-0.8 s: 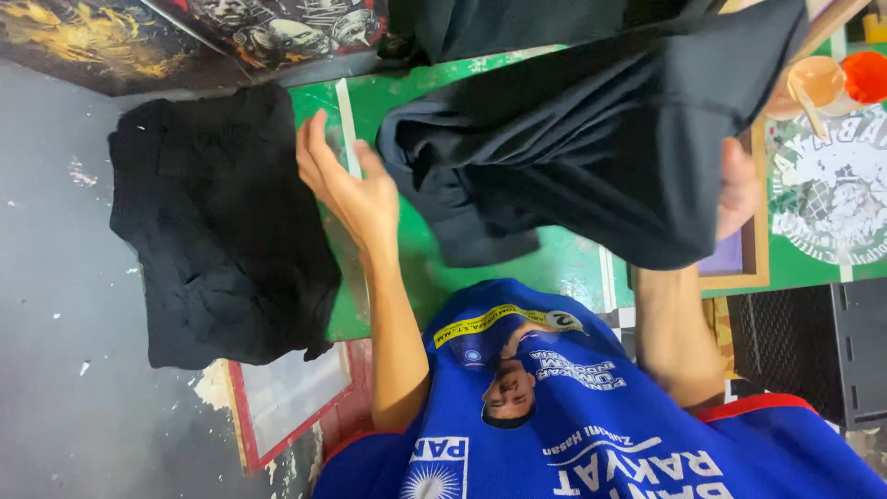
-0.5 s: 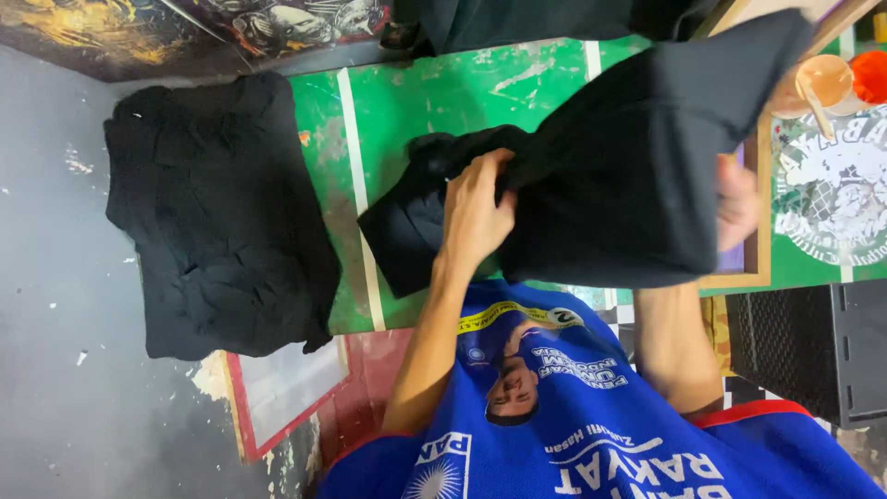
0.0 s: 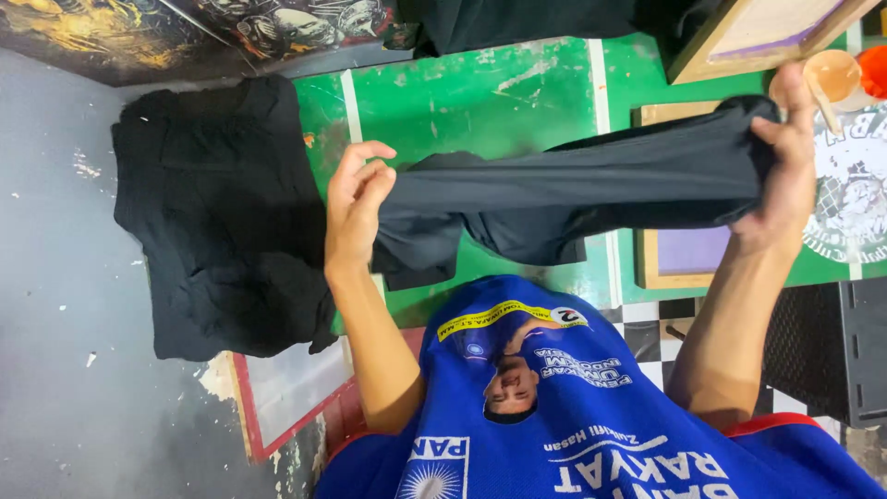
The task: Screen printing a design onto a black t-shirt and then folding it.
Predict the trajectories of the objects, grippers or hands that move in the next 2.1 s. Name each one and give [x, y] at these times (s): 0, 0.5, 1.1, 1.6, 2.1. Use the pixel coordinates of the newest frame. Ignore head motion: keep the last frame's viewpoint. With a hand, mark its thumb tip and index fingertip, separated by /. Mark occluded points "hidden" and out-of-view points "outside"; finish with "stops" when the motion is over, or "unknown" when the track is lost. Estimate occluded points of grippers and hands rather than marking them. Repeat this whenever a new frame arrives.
black t-shirt: [554, 194] [502, 218] [485, 223] [472, 220] [486, 222]
left hand: [394, 173]/[394, 162] [486, 216]/[492, 205] [402, 206]/[405, 194] [512, 236]/[515, 222] [525, 254]/[524, 229]
right hand: [758, 126]/[786, 70] [559, 195]/[557, 162] [550, 214]/[544, 198] [529, 247]/[527, 229] [566, 240]/[573, 239]

